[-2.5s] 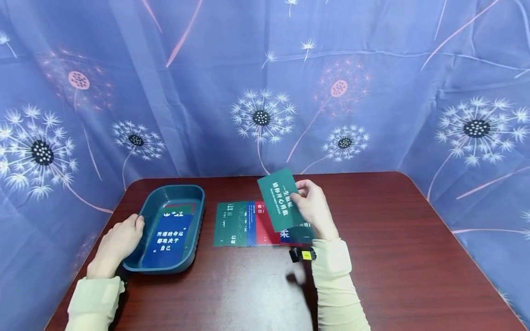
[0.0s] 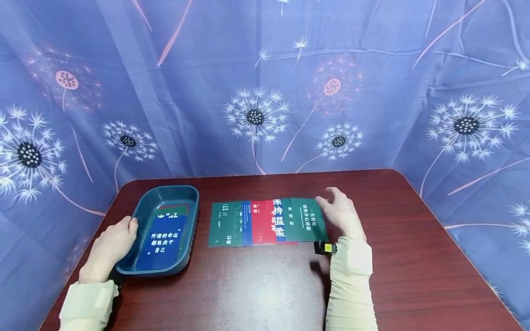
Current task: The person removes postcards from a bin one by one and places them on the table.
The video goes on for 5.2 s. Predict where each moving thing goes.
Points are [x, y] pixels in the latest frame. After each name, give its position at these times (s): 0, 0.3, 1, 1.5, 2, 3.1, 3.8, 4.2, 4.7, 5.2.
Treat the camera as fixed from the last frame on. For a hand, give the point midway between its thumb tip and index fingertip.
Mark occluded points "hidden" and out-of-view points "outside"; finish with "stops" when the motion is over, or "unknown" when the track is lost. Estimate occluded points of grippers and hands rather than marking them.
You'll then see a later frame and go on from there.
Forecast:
blue postcard with three lines of white text: [162, 243] [162, 243] [162, 243] [162, 243] [162, 243] [158, 241] [158, 240] [159, 238] [158, 236] [157, 230]
right hand: [324, 193] [306, 193] [262, 196] [200, 212] [165, 223] [161, 232] [164, 229] [166, 228] [168, 219] [168, 221]

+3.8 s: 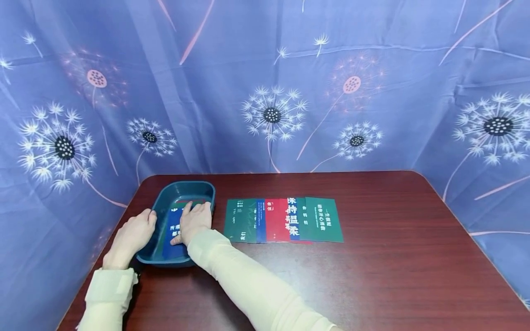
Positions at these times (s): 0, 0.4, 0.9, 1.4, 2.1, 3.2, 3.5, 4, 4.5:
blue postcard with three lines of white text: [176, 233] [177, 231] [176, 229] [175, 224] [178, 215] [238, 196] [278, 192] [324, 205] [333, 214]
blue postcard with four large white characters: hidden hidden hidden hidden [183, 196] [186, 224] stops
right hand: [181, 222] [183, 221] [185, 213] [185, 215] [186, 210] [248, 188] [290, 185] [336, 197] [345, 208]

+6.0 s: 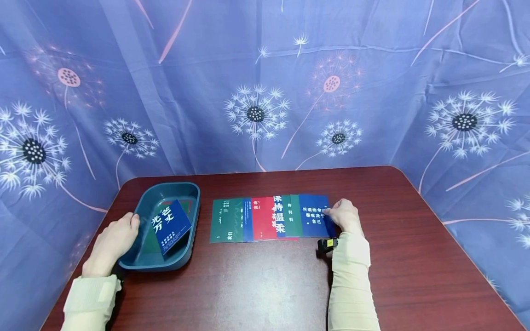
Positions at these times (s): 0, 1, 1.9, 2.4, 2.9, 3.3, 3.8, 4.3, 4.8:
blue postcard with four large white characters: [171, 226] [171, 226] [171, 226] [171, 226] [165, 227] [164, 231] [160, 234] [159, 239] [157, 235]
right hand: [333, 212] [310, 193] [259, 201] [202, 206] [170, 218] [169, 222] [165, 226] [165, 228] [164, 230]

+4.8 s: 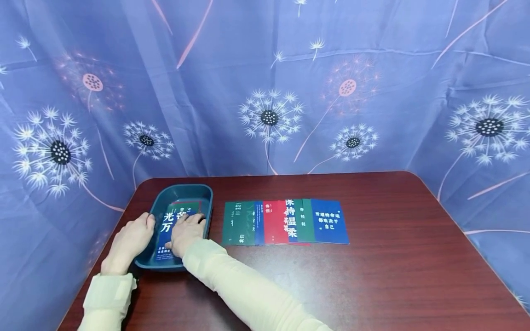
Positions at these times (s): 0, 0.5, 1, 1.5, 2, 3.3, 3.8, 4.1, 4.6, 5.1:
blue postcard with four large white characters: [171, 234] [174, 230] [176, 229] [175, 222] [173, 217] [254, 202] [286, 200] [306, 198] [326, 204] [338, 214]
right hand: [177, 231] [179, 223] [182, 223] [186, 211] [182, 211] [265, 191] [298, 187] [317, 186] [338, 192] [351, 203]

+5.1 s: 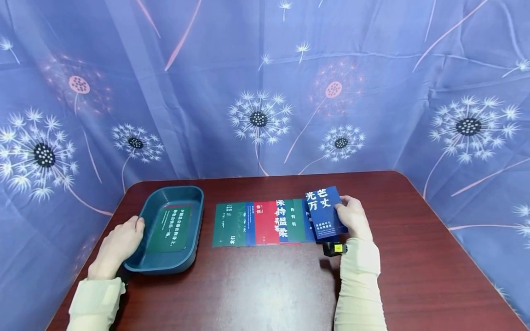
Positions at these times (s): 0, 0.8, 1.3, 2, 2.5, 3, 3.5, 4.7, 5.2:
right hand: [339, 202] [343, 210] [343, 210] [344, 206] [328, 194] [291, 190] [246, 194] [174, 224] [167, 231]

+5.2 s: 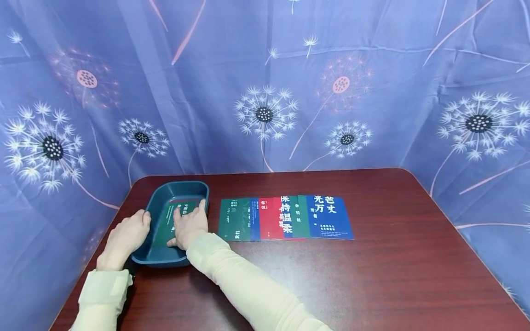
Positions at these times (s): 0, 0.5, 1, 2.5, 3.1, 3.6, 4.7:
green postcard with long vertical white text: [171, 224] [170, 223] [167, 219] [177, 205] [220, 192] [277, 188] [342, 212]
right hand: [173, 226] [177, 221] [181, 210] [193, 200] [238, 190] [295, 180] [356, 203]

